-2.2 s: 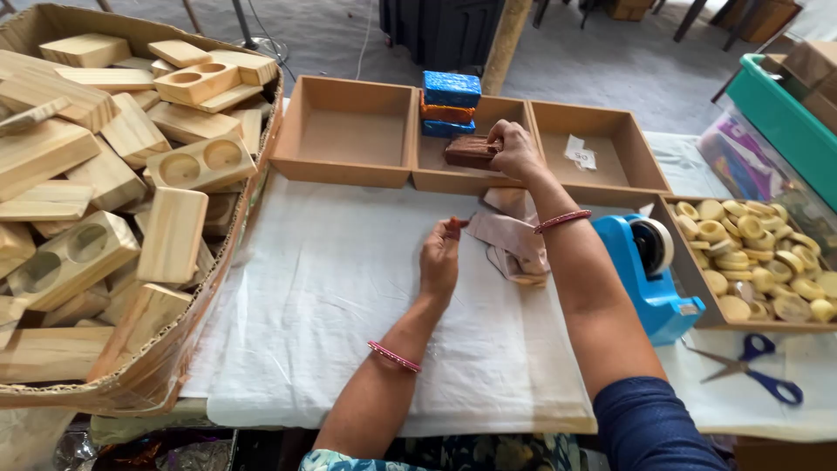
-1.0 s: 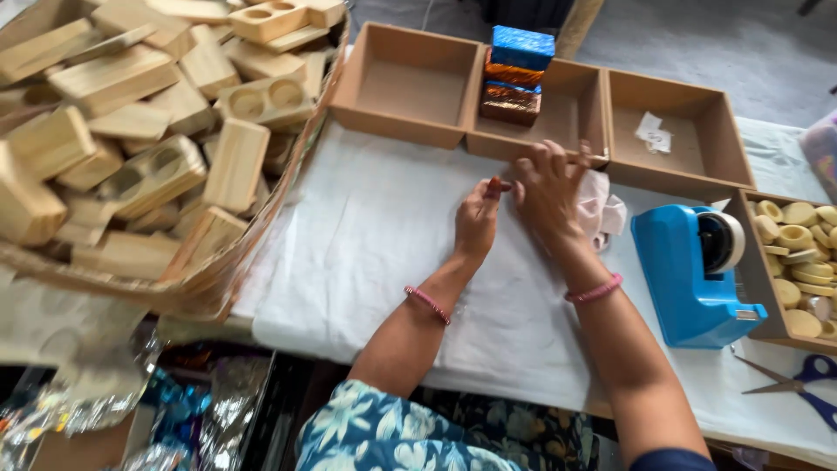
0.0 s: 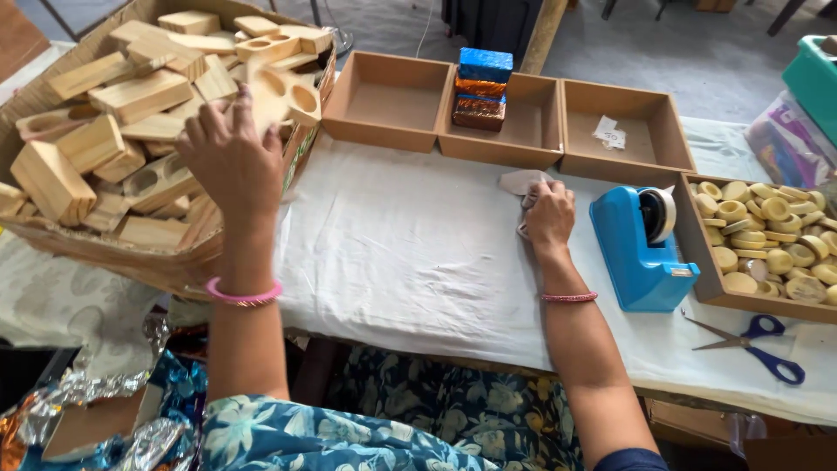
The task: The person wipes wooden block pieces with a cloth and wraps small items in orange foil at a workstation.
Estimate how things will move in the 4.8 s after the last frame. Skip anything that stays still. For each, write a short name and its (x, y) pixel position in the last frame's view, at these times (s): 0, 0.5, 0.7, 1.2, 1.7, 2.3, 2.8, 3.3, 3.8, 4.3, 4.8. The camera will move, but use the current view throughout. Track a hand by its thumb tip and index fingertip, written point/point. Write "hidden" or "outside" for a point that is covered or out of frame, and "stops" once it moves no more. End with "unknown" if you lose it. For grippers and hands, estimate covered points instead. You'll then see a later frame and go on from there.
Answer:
pale pink cloth: (526, 191) (512, 185) (519, 196) (552, 151) (558, 146) (507, 169) (509, 174) (532, 183) (492, 188) (519, 173) (495, 182)
wooden block with swivel lid: (277, 101) (469, 212) (474, 221) (505, 186) (511, 204) (481, 199) (487, 186) (471, 185) (469, 154) (482, 161) (468, 167)
left hand: (276, 124)/(242, 89) (470, 149)/(458, 141) (472, 150)/(469, 148) (507, 180)/(490, 146) (517, 186)/(515, 172) (466, 161)/(473, 137) (478, 169)/(494, 161) (433, 151)/(446, 142) (469, 169)/(481, 158) (481, 167)/(496, 161) (468, 165)/(481, 163)
right hand: (540, 198)/(534, 187) (499, 198)/(496, 185) (463, 217)/(468, 189) (528, 180)/(527, 168) (546, 175)/(548, 161) (496, 195)/(498, 176) (501, 200)/(500, 187) (508, 197)/(515, 172) (481, 215)/(481, 190) (517, 189)/(522, 173) (495, 181)/(497, 162)

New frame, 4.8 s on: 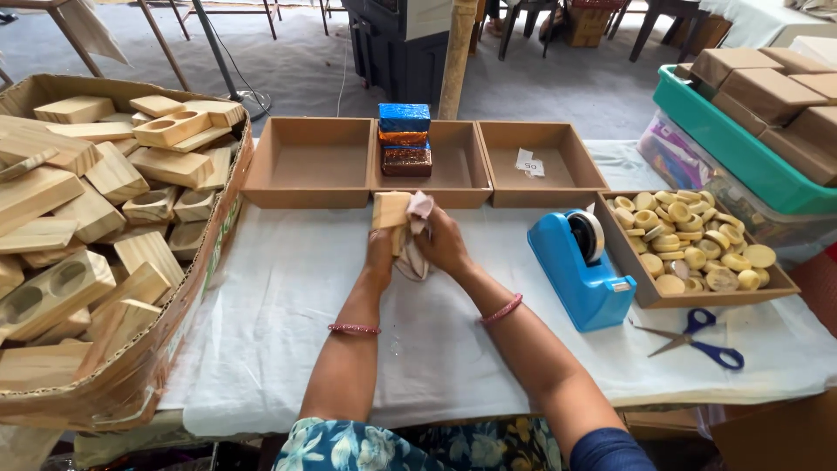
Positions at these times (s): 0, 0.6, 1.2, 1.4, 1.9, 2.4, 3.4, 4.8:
pale pink cloth: (416, 230) (405, 227) (423, 237) (423, 237) (414, 194) (423, 203) (422, 209) (411, 247)
wooden block with swivel lid: (392, 217) (384, 211) (370, 204) (363, 198) (390, 212) (405, 209) (391, 214) (386, 225)
left hand: (392, 215)/(405, 212) (386, 216)/(399, 209) (372, 213)/(366, 200) (368, 208)/(366, 198) (398, 219)/(407, 213) (404, 216)/(416, 219) (403, 218)/(412, 216) (391, 217)/(388, 203)
right hand: (420, 226)/(417, 209) (415, 243)/(408, 235) (358, 315)/(329, 323) (384, 277)/(365, 255) (418, 231)/(420, 199) (416, 249)/(408, 225) (421, 249)/(417, 235) (402, 257)/(394, 231)

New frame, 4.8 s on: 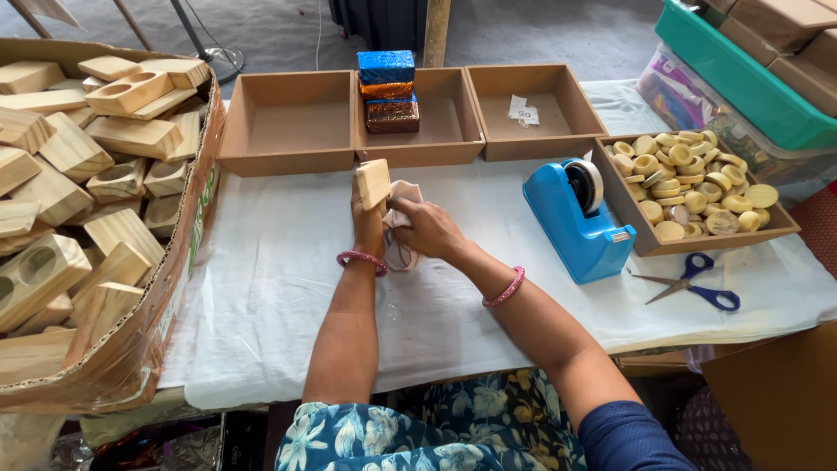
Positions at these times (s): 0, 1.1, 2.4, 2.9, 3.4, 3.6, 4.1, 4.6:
pale pink cloth: (403, 216) (440, 199) (375, 215) (414, 218) (406, 213) (397, 224) (428, 187) (404, 210)
wooden block with swivel lid: (375, 191) (403, 201) (360, 172) (401, 200) (390, 195) (366, 184) (382, 188) (366, 184)
left hand: (380, 182)/(376, 166) (410, 192)/(426, 195) (343, 174)/(340, 175) (394, 178)/(393, 158) (396, 184)/(391, 161) (367, 178)/(368, 167) (387, 184)/(393, 177) (372, 179)/(370, 172)
right hand: (394, 225)/(383, 197) (443, 162)/(436, 168) (390, 230)/(378, 203) (411, 206)/(408, 185) (411, 208)/(402, 183) (397, 224)/(393, 203) (427, 190)/(426, 175) (397, 200)/(395, 178)

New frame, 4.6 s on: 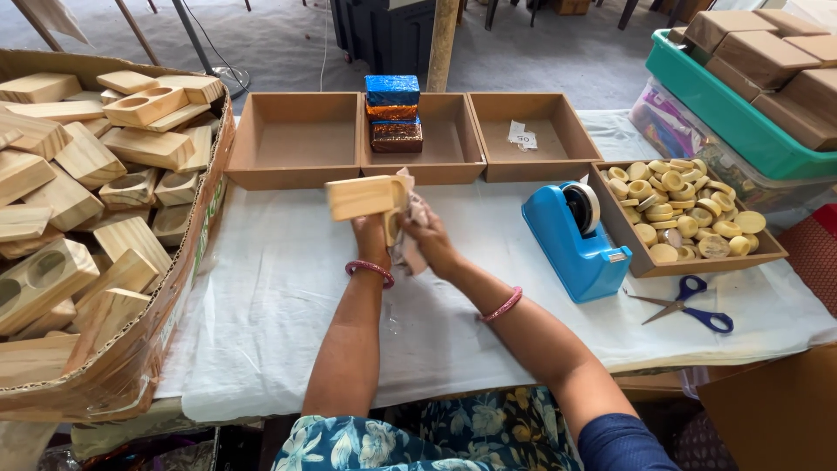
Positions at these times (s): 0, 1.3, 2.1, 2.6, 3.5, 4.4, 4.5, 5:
pale pink cloth: (412, 225) (393, 221) (428, 165) (458, 153) (448, 167) (394, 198) (418, 182) (444, 178)
wooden block with swivel lid: (373, 200) (384, 178) (402, 196) (408, 198) (403, 205) (392, 175) (402, 193) (419, 182)
left hand: (378, 195)/(376, 188) (358, 188)/(390, 180) (368, 184)/(409, 188) (379, 186)/(412, 193) (380, 192)/(414, 202) (365, 195)/(395, 186) (399, 203)/(415, 195) (432, 231)/(405, 175)
right hand: (403, 216)/(401, 195) (395, 254)/(381, 225) (425, 204)/(418, 174) (448, 192)/(446, 157) (444, 205)/(434, 166) (380, 256)/(373, 211) (397, 225)/(405, 183) (444, 189)/(437, 170)

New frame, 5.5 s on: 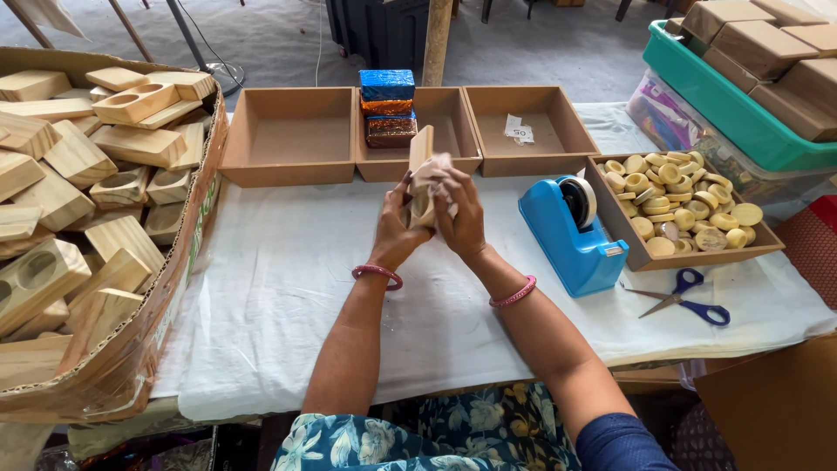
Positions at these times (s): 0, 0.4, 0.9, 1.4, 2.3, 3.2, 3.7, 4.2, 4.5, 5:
pale pink cloth: (435, 181) (396, 201) (399, 196) (411, 192) (396, 201) (418, 243) (412, 248) (436, 185) (443, 191) (423, 195)
wooden block with swivel lid: (421, 181) (384, 177) (379, 183) (396, 181) (376, 181) (382, 192) (380, 191) (409, 190) (431, 212) (388, 187)
left hand: (435, 230)/(409, 172) (388, 190)/(404, 182) (356, 183)/(367, 178) (376, 184)/(363, 165) (373, 189)/(383, 178) (378, 200)/(386, 195) (376, 197)/(380, 182) (418, 211)/(429, 202) (436, 217)/(446, 208) (379, 201)/(389, 185)
right hand: (438, 192)/(438, 177) (396, 246)/(380, 230) (403, 219)/(399, 199) (411, 214)/(407, 184) (406, 234)/(393, 207) (399, 230)/(395, 202) (404, 241)/(393, 215) (426, 210)/(435, 174) (434, 205)/(446, 169) (437, 209)/(432, 188)

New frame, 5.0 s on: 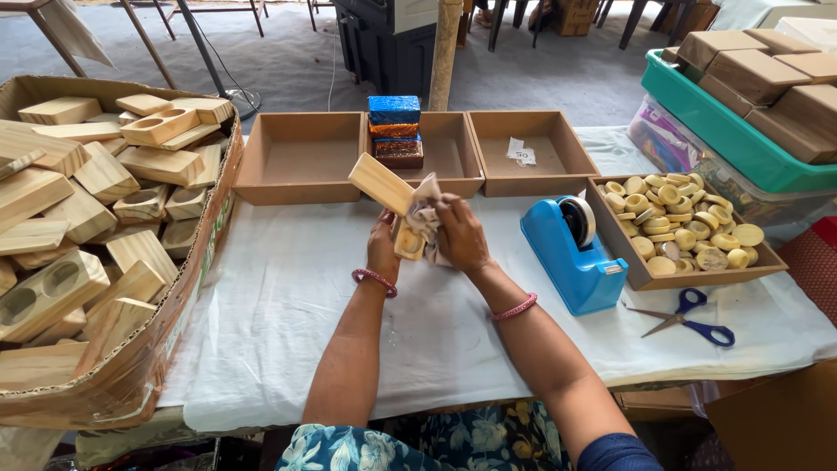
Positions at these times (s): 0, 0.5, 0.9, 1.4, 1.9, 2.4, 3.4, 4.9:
pale pink cloth: (426, 209) (421, 213) (462, 208) (462, 208) (444, 138) (431, 150) (419, 179) (423, 191)
wooden block with swivel lid: (394, 203) (388, 194) (438, 188) (437, 187) (413, 178) (413, 169) (399, 153) (402, 164)
left hand: (385, 215)/(395, 201) (386, 211)/(389, 195) (438, 208)/(445, 195) (441, 205)/(443, 192) (410, 187)/(419, 174) (419, 185)/(429, 175) (399, 170)/(410, 165) (419, 174)/(415, 162)
right hand: (440, 222)/(435, 203) (432, 222)/(422, 211) (474, 204)/(464, 191) (461, 224)/(460, 197) (454, 153)/(455, 130) (432, 172)/(434, 146) (426, 194)/(426, 174) (421, 206)/(419, 201)

